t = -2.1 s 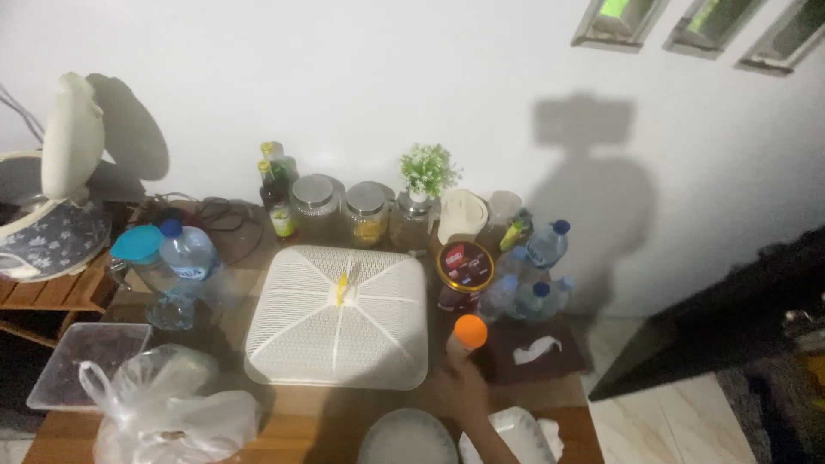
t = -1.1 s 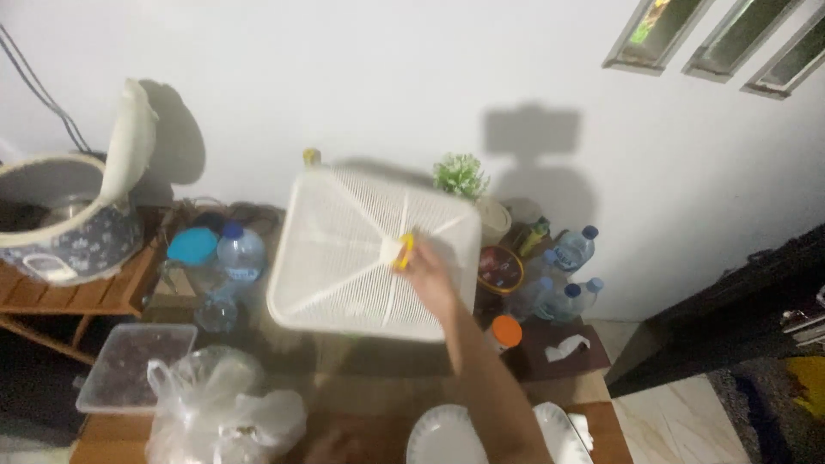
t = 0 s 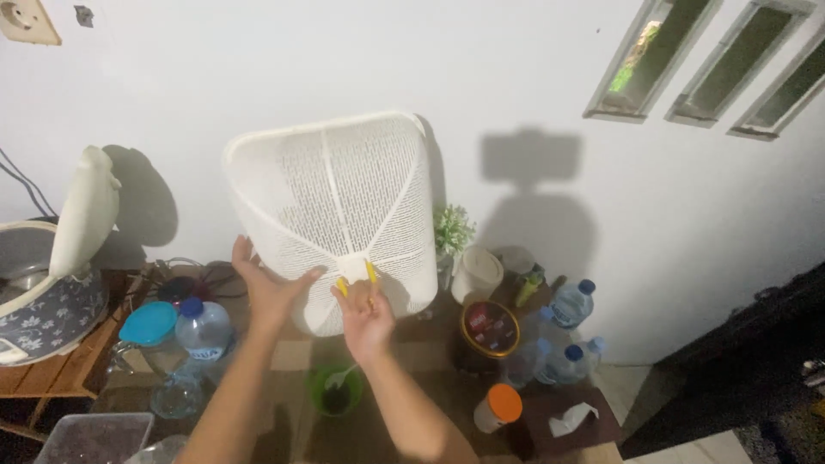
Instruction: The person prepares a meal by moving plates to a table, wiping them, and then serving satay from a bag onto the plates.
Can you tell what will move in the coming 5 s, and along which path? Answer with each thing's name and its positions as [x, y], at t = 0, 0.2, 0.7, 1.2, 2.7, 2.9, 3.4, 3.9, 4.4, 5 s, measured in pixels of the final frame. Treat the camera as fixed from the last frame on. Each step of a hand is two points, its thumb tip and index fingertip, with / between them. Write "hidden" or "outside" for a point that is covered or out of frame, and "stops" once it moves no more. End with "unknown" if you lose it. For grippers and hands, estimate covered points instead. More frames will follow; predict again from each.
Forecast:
white mesh food cover with yellow handle: [335, 219] [326, 215] [340, 238] [345, 250] [337, 255] stops
left hand: [319, 271]/[236, 236] [314, 265]/[230, 234] [318, 271]/[245, 239] [319, 279]/[269, 248] [305, 275]/[267, 255] [305, 275]/[267, 255] [316, 377]/[291, 377] [318, 398]/[308, 402] outside outside
right hand: [381, 283]/[373, 311] [370, 283]/[364, 310] [360, 292]/[355, 317] [358, 296]/[356, 318] [332, 259]/[337, 253] [333, 257]/[335, 253] [385, 323]/[390, 307] outside outside outside

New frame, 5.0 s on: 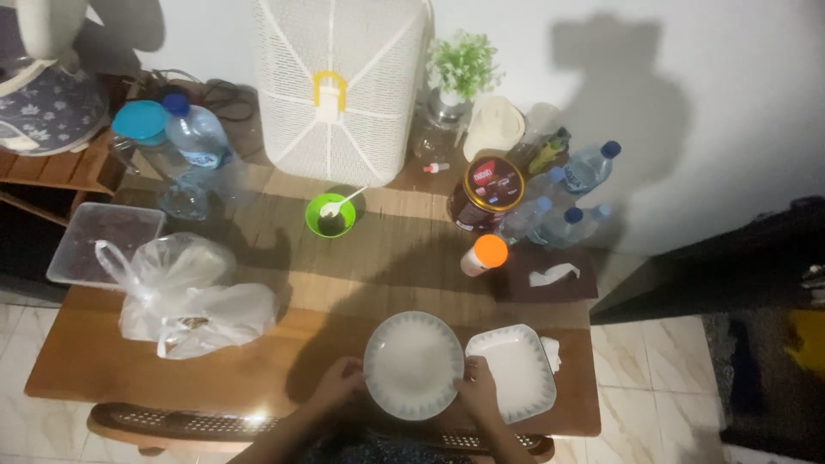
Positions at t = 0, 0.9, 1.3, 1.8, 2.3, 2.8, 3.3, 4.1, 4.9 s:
round white plate: [414, 365] [301, 369] [309, 357] [315, 353] [313, 361] stops
square white dish: [513, 372] [513, 372] [513, 372] [509, 367] [506, 337] [394, 259] [384, 264] stops
white plastic bag: [222, 320] [222, 320] [222, 320] [222, 320] [222, 320] [222, 320] [222, 320] [223, 323] [250, 317]
left hand: [370, 374]/[364, 370] [276, 397]/[265, 372] [275, 382]/[273, 372] [289, 378]/[279, 368] [280, 404]/[251, 405] [231, 436]/[223, 432] [182, 390]/[175, 382] [147, 342]/[160, 338] [230, 333]/[227, 323]
right hand: [449, 377]/[462, 363] [347, 356]/[348, 337] [453, 361]/[477, 352] [515, 400]/[527, 399] [533, 368]/[548, 356] [423, 268]/[430, 262] [405, 261]/[418, 248] [240, 321]/[230, 324] [245, 329]/[231, 339]

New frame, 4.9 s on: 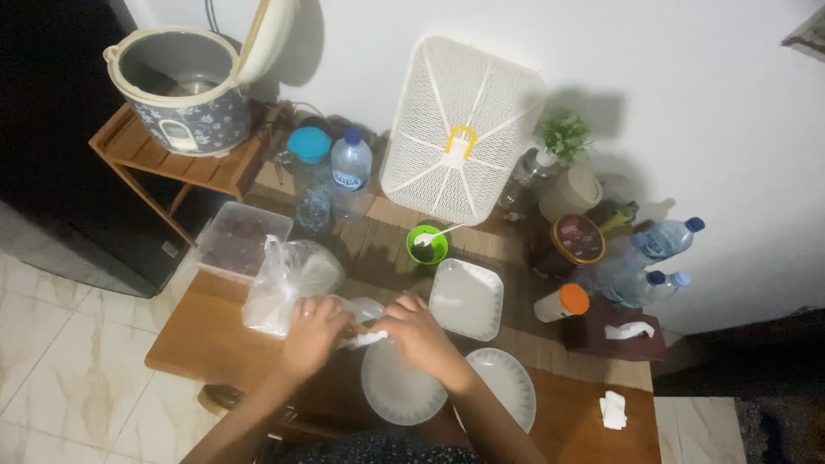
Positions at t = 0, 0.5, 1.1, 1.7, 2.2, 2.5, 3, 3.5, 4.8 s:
white plastic bag: [362, 324] [360, 321] [361, 328] [355, 327] [327, 331] [321, 331] [341, 333] [334, 327] [334, 327]
brown paper wrapper: hidden hidden hidden hidden hidden hidden [375, 283] [494, 290] [489, 300]
bunch of satay skewers: hidden hidden hidden hidden hidden hidden [417, 252] [504, 234] [508, 270]
left hand: [346, 335]/[346, 325] [348, 326]/[351, 319] [357, 339]/[356, 326] [347, 314]/[345, 303] [322, 339]/[322, 313] [305, 324]/[303, 305] [316, 294]/[331, 274] [502, 307]/[489, 274] [495, 334]/[478, 297]
right hand: [387, 330]/[376, 337] [388, 339]/[373, 346] [363, 346]/[365, 337] [377, 350]/[384, 347] [326, 333]/[339, 314] [332, 313]/[338, 316] [407, 262]/[405, 253] [508, 263]/[518, 249] [577, 296]/[573, 297]

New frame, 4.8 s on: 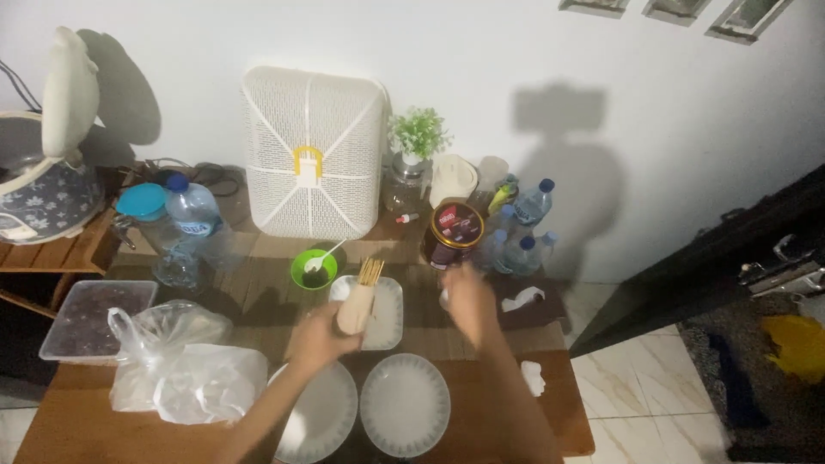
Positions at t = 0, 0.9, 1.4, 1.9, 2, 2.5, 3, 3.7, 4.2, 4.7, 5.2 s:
brown paper wrapper: [356, 309] [378, 308] [375, 305] [366, 303] [363, 304] [354, 330] [351, 318] [337, 321] [334, 314] [343, 307] [345, 300]
bunch of satay skewers: [369, 275] [406, 296] [405, 295] [397, 299] [395, 302] [380, 306] [376, 302] [379, 303] [390, 305] [374, 306] [368, 314]
left hand: [365, 341]/[348, 309] [375, 334]/[372, 305] [364, 312]/[363, 302] [310, 328]/[328, 336] [298, 327]/[322, 335] [300, 338]/[305, 342] [317, 343]/[311, 343] [280, 329]/[273, 329] [281, 330]/[278, 323] [300, 324]/[298, 296] [306, 315]/[308, 282]
right hand: [452, 280]/[450, 282] [395, 291]/[398, 289] [400, 291]/[402, 291] [420, 289]/[424, 292] [418, 294]/[424, 298] [391, 293]/[398, 295] [406, 291]/[409, 293] [429, 299]/[437, 307] [439, 299]/[443, 306] [416, 303]/[422, 306] [423, 326]/[428, 325]

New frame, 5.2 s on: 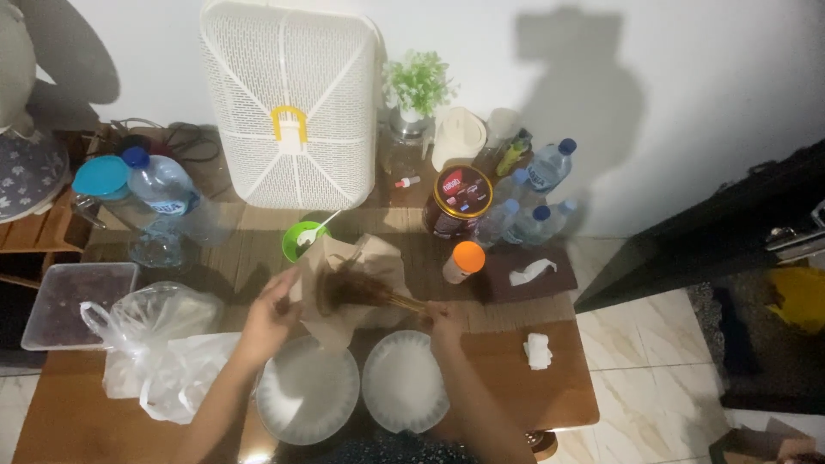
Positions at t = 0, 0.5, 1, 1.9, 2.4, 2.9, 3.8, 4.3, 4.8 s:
brown paper wrapper: [343, 286] [337, 288] [342, 287] [341, 290] [333, 279] [310, 274] [297, 279] [320, 280] [311, 314]
bunch of satay skewers: [370, 290] [380, 290] [394, 300] [406, 303] [405, 312] [395, 306] [395, 305] [398, 351] [398, 351]
left hand: [301, 305]/[300, 267] [306, 310]/[310, 268] [312, 304]/[315, 262] [304, 314]/[310, 261] [281, 298]/[268, 246] [261, 297]/[241, 246] [242, 306]/[219, 256] [271, 304]/[244, 255] [260, 378]/[224, 327]
right hand: [428, 302]/[433, 301] [425, 305]/[426, 306] [435, 308]/[436, 310] [427, 308]/[429, 312] [413, 315]/[414, 306] [411, 305]/[410, 306] [407, 308]/[411, 296] [324, 352]/[326, 359] [361, 308]/[356, 313]

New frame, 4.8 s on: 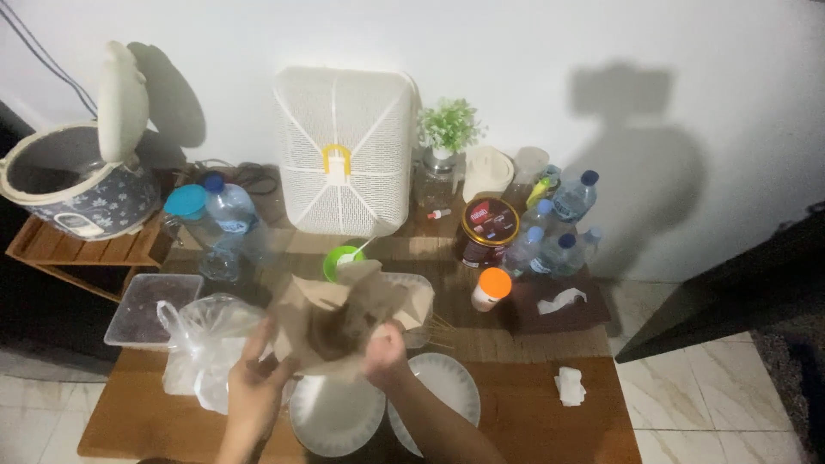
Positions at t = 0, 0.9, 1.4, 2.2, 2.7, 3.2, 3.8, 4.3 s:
brown paper wrapper: [343, 321] [324, 309] [352, 323] [416, 334] [406, 390] [361, 397] [241, 387] [164, 405]
left hand: [294, 361]/[268, 316] [260, 351]/[301, 293] [309, 350]/[360, 287] [411, 355]/[422, 332] [419, 374]/[422, 361] [354, 414]/[367, 365] [236, 394]/[248, 366] [162, 412]/[174, 379]
right hand: [390, 326]/[385, 330] [398, 334]/[378, 308] [385, 353]/[376, 343] [425, 374]/[404, 346] [424, 404]/[401, 377] [365, 404]/[363, 393] [265, 403]/[274, 372] [195, 434]/[166, 417]

